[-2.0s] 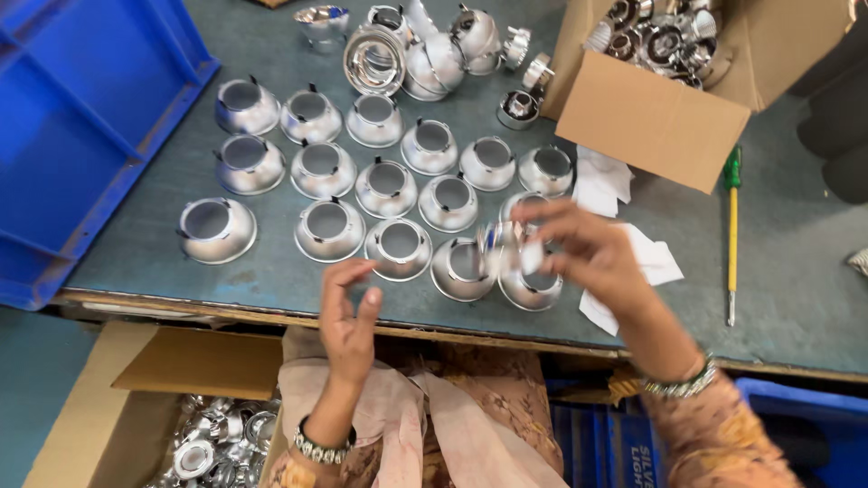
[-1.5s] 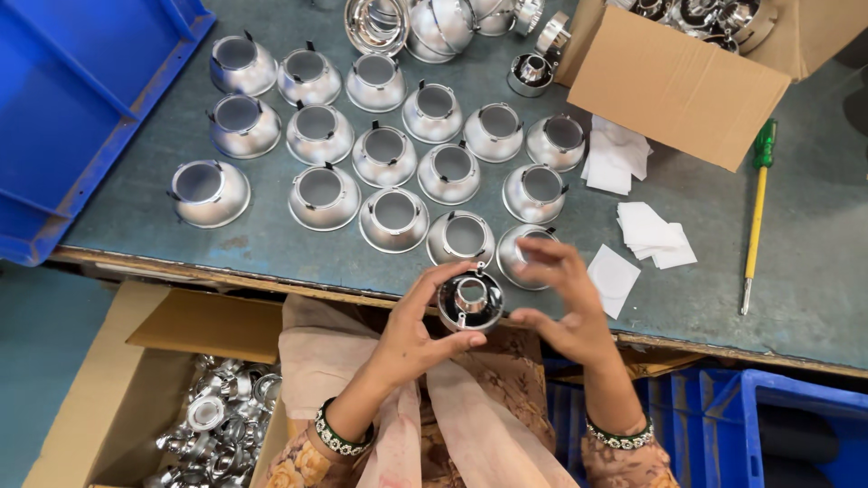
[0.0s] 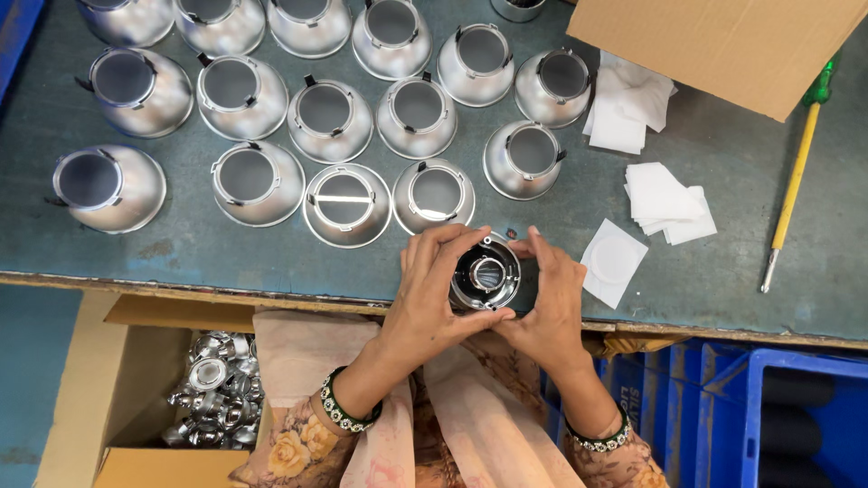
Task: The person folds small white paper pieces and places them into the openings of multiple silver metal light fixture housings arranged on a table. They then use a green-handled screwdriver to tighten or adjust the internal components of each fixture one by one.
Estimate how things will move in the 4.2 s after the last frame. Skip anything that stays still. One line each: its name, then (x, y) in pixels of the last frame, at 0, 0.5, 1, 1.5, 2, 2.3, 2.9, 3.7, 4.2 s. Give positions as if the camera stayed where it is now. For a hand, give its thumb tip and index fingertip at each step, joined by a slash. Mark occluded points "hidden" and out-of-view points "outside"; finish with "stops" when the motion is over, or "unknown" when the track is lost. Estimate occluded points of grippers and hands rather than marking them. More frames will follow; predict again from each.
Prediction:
green-handled yellow screwdriver: (796, 174) (796, 174) (796, 174) (796, 174) (796, 174) (796, 174) (796, 174) (741, 309) (592, 334)
left hand: (510, 318)/(484, 228) (513, 329)/(493, 232) (514, 339)/(508, 230) (513, 322)/(513, 234) (508, 321)/(509, 236) (507, 317)/(505, 240) (507, 303)/(502, 218) (498, 301)/(496, 223) (499, 307)/(498, 226)
right hand: (477, 303)/(534, 231) (478, 300)/(529, 233) (471, 312)/(528, 238) (476, 306)/(526, 242) (478, 304)/(516, 245) (479, 299)/(513, 249) (651, 261)/(663, 234) (737, 374)/(724, 373) (652, 407)/(639, 372)

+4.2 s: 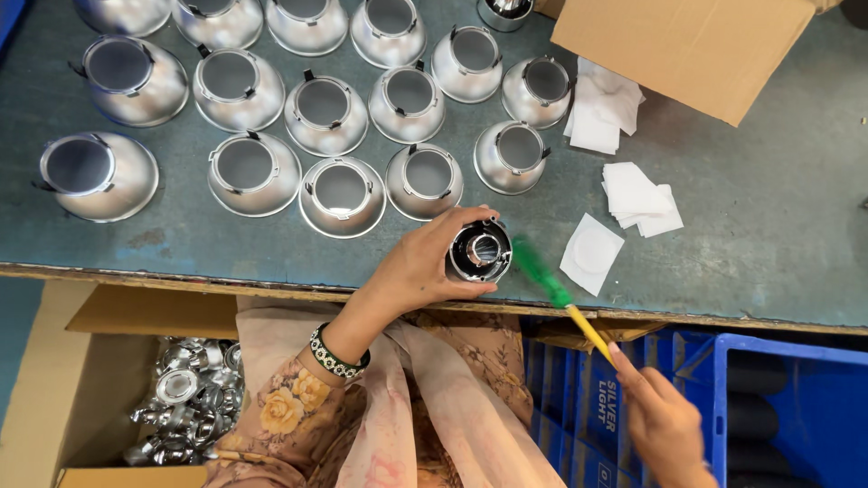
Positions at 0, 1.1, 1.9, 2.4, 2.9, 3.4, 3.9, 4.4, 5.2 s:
small chrome reflector insert: (481, 251) (483, 242) (505, 260) (505, 262) (506, 262) (506, 262) (507, 251) (497, 253) (496, 252)
silver cone housing with black clips: (479, 256) (490, 246) (501, 264) (501, 266) (502, 266) (502, 265) (494, 259) (485, 256) (483, 257)
green-handled yellow screwdriver: (576, 314) (564, 312) (623, 356) (620, 381) (577, 365) (618, 351) (579, 314) (585, 292) (638, 288)
left hand: (491, 290)/(489, 212) (521, 287)/(478, 190) (515, 301)/(497, 218) (516, 322)/(495, 226) (515, 317)/(494, 224) (517, 310)/(498, 219) (502, 315)/(490, 211) (503, 293)/(469, 210) (504, 292)/(477, 216)
right hand: (632, 388)/(619, 355) (580, 382)/(578, 350) (630, 414)/(637, 381) (624, 435)/(625, 412) (601, 438)/(602, 413) (617, 416)/(627, 385) (596, 388)/(598, 353) (619, 370)/(622, 342) (652, 361)/(658, 326)

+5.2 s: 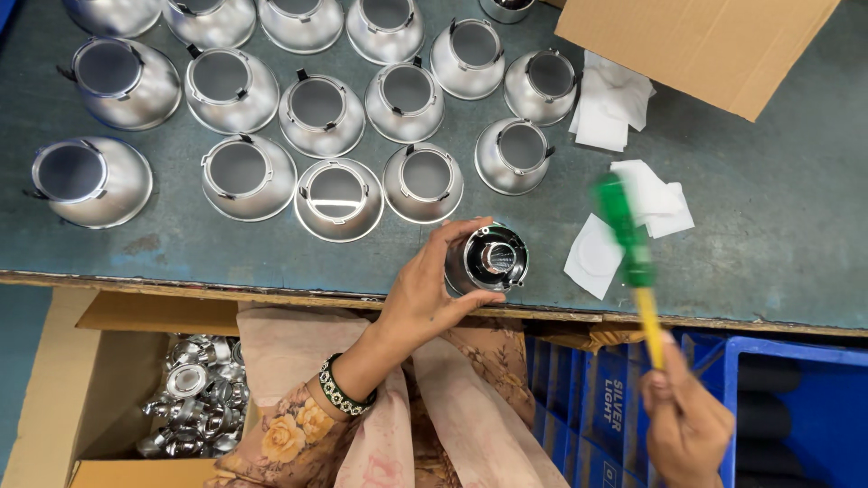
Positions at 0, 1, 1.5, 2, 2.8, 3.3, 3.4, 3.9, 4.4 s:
green-handled yellow screwdriver: (646, 301) (612, 251) (517, 241) (539, 230) (584, 209) (596, 213) (598, 213) (598, 212) (594, 220)
silver cone housing with black clips: (541, 87) (541, 87) (541, 87) (541, 87) (541, 87) (536, 71) (540, 68) (534, 129) (542, 130)
silver cone housing with black clips: (513, 156) (513, 156) (513, 156) (513, 156) (513, 156) (513, 156) (513, 156) (484, 199) (510, 220)
small chrome reflector insert: (506, 7) (506, 7) (506, 7) (506, 7) (506, 7) (506, 7) (506, 7) (506, 7) outside
left hand: (504, 300)/(476, 219) (130, 388)/(75, 276) (109, 417)/(103, 445) (102, 395)/(104, 396) (412, 237)/(382, 162) (529, 99)/(540, 31) (532, 94)/(539, 34) (524, 128)/(523, 86) outside
right hand: (657, 370)/(665, 333) (591, 329)/(600, 284) (517, 290)/(525, 250) unknown

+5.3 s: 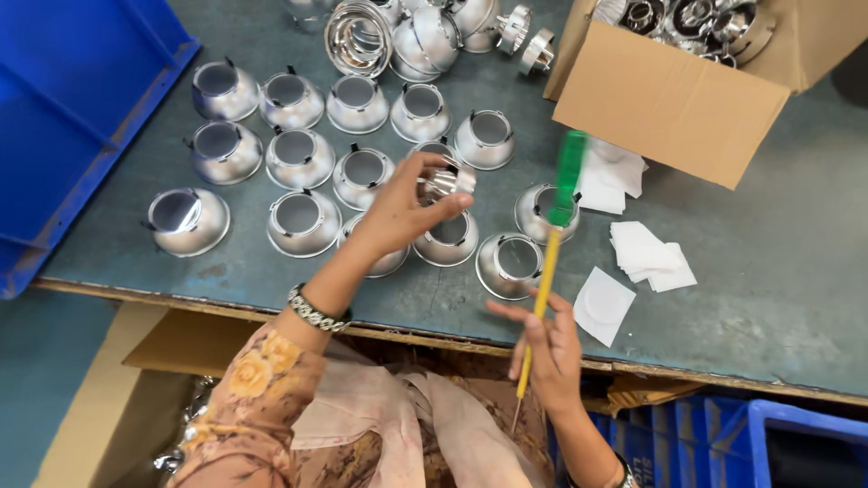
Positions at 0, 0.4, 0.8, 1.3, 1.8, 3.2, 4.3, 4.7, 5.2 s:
green-handled yellow screwdriver: (551, 258) (555, 246) (521, 230) (545, 249) (545, 249) (540, 251) (535, 253) (530, 254) (538, 255)
small chrome reflector insert: (446, 184) (464, 234) (413, 247) (448, 285) (461, 285) (479, 295) (481, 290) (481, 291) (488, 293)
silver cone housing with black clips: (446, 236) (446, 236) (446, 236) (483, 298) (473, 303) (481, 309) (485, 309) (485, 310) (492, 314)
left hand: (467, 204)/(446, 162) (484, 263)/(464, 202) (436, 267)/(413, 214) (464, 311)/(442, 252) (462, 327)/(462, 252) (483, 331)/(482, 251) (493, 343)/(491, 245) (499, 350)/(494, 242) (505, 323)/(498, 254)
right hand: (536, 315)/(535, 292) (539, 294)/(545, 275) (513, 272)/(520, 255) (534, 296)/(541, 279) (527, 300)/(542, 280) (523, 302)/(540, 282) (517, 308)/(538, 283) (515, 309)/(535, 284) (521, 312)/(541, 287)

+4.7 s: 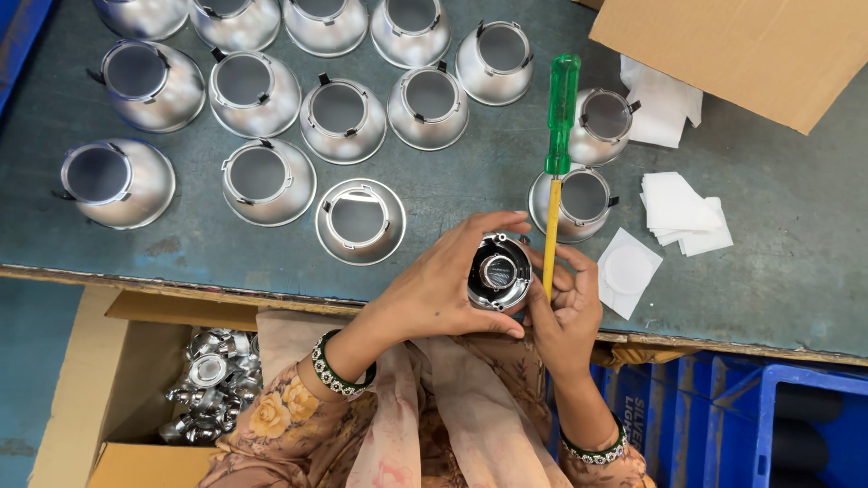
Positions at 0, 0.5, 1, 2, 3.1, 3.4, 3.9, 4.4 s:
green-handled yellow screwdriver: (552, 214) (560, 214) (574, 215) (574, 343) (573, 366) (595, 370) (682, 450) (582, 383)
small chrome reflector insert: (499, 271) (505, 268) (505, 274) (504, 270) (524, 254) stops
silver cone housing with black clips: (496, 278) (502, 268) (498, 270) (493, 282) (510, 271) (504, 271) (510, 262) (507, 263)
left hand: (520, 340)/(517, 212) (524, 303)/(519, 222) (519, 302)/(516, 236) (521, 317)/(502, 225) (537, 298)/(504, 203) (517, 300)/(525, 211) (525, 306)/(521, 206) (522, 303)/(521, 205)
right hand: (531, 278)/(555, 248) (537, 280)/(562, 251) (551, 280)/(570, 255) (597, 422)/(603, 393) (574, 429)/(589, 388) (609, 430)/(618, 389) (644, 454)/(655, 423) (605, 441)/(611, 407)

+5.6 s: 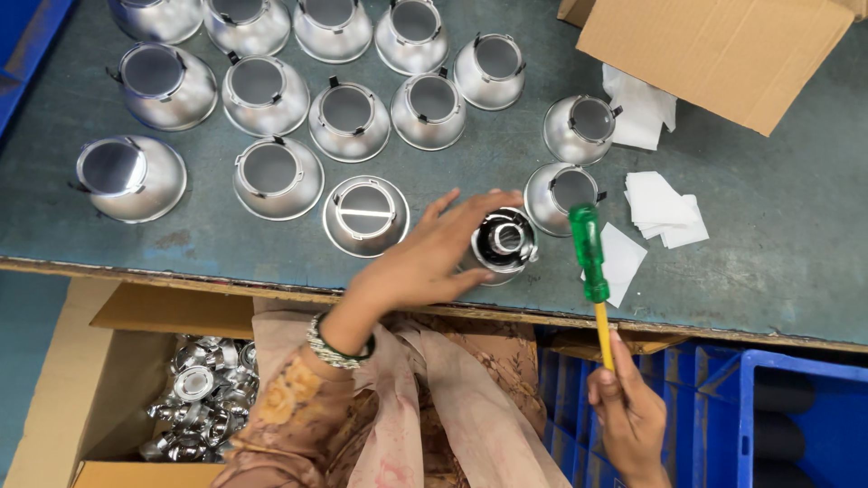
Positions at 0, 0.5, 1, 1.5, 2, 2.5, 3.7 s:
green-handled yellow screwdriver: (602, 323) (575, 292) (573, 277) (610, 271) (616, 342) (580, 369) (554, 262)
small chrome reflector insert: (506, 239) (506, 243) (505, 242) (500, 240) (495, 231) (508, 250) (204, 395)
silver cone housing with black clips: (499, 248) (498, 250) (497, 249) (494, 248) (493, 236) (498, 255) (189, 380)
left hand: (502, 288)/(514, 192) (515, 283)/(492, 199) (515, 283)/(489, 202) (512, 284)/(486, 197) (519, 280)/(485, 182) (500, 288)/(496, 212) (193, 383)/(163, 395)
right hand: (601, 373)/(611, 332) (618, 350)/(618, 318) (605, 345)/(603, 300) (617, 337)/(627, 294) (610, 389)/(622, 350) (612, 422)/(623, 389) (543, 297)/(573, 255)

